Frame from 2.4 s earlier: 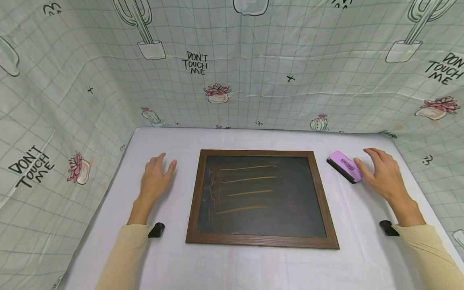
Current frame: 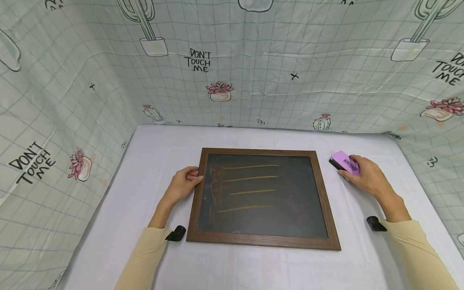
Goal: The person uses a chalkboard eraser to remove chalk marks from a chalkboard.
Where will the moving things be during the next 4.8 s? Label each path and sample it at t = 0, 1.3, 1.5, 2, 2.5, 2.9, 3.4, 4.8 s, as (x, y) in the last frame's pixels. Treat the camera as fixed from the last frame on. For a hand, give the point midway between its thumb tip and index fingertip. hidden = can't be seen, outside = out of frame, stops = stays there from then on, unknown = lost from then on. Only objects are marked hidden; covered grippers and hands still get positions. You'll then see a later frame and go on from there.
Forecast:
purple chalkboard eraser: (346, 164) (335, 159) (330, 160) (319, 162) (308, 162) (301, 163) (295, 165) (282, 164)
right hand: (344, 164) (333, 160) (328, 160) (317, 161) (305, 162) (298, 163) (293, 165) (280, 164)

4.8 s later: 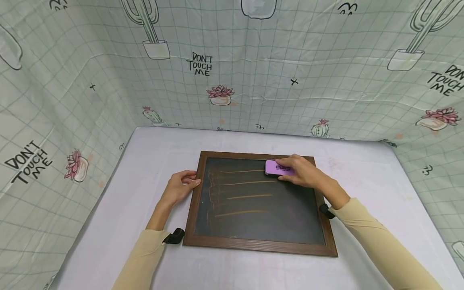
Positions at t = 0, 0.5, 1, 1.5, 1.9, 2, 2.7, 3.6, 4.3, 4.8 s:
purple chalkboard eraser: (281, 168) (276, 169) (268, 169) (260, 169) (254, 169) (252, 169) (239, 170) (231, 171) (246, 170) (258, 170)
right hand: (279, 169) (274, 169) (265, 169) (257, 170) (251, 170) (249, 170) (237, 171) (229, 172) (243, 171) (255, 170)

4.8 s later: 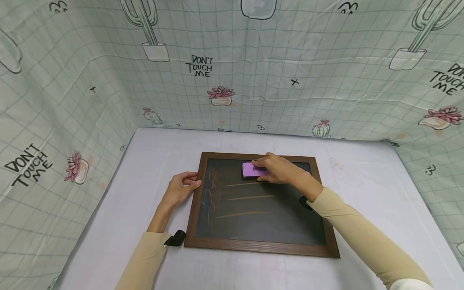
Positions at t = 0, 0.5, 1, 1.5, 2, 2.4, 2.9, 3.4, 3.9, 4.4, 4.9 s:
purple chalkboard eraser: (259, 170) (270, 170) (282, 170) (292, 169) (296, 175) (297, 180) (293, 180) (285, 179) (278, 179) (272, 178) (263, 179)
right hand: (256, 171) (267, 171) (279, 171) (290, 171) (294, 176) (295, 181) (289, 181) (282, 180) (275, 181) (269, 180) (261, 179)

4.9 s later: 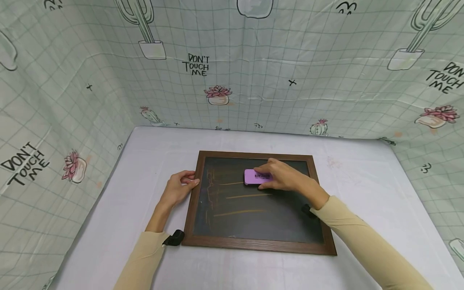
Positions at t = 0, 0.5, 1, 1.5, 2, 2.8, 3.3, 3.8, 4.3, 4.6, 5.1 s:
purple chalkboard eraser: (261, 177) (254, 177) (245, 178) (234, 179) (235, 179) (253, 178) (266, 179) (276, 179) (284, 181) (289, 183) (293, 191)
right hand: (258, 178) (251, 178) (243, 179) (232, 181) (233, 181) (251, 179) (263, 179) (274, 180) (282, 181) (287, 184) (291, 192)

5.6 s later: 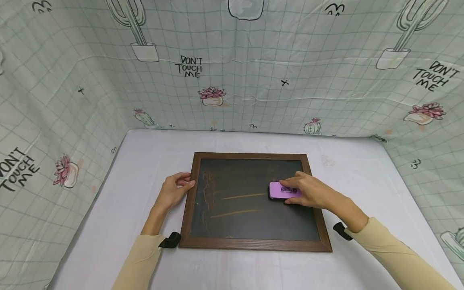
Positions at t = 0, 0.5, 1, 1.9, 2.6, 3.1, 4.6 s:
purple chalkboard eraser: (286, 191) (281, 191) (274, 191) (261, 192) (248, 192) (237, 193) (253, 192)
right hand: (284, 191) (279, 192) (272, 192) (258, 192) (245, 193) (234, 194) (251, 193)

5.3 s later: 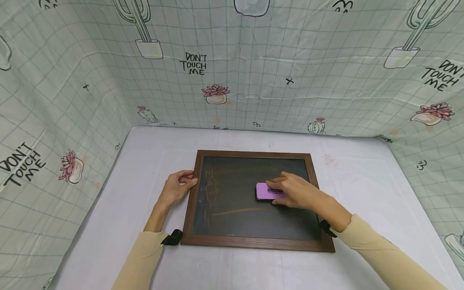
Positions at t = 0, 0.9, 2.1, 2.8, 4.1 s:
purple chalkboard eraser: (273, 192) (287, 196) (286, 208) (276, 208) (252, 207)
right hand: (271, 191) (285, 195) (283, 209) (273, 207) (250, 207)

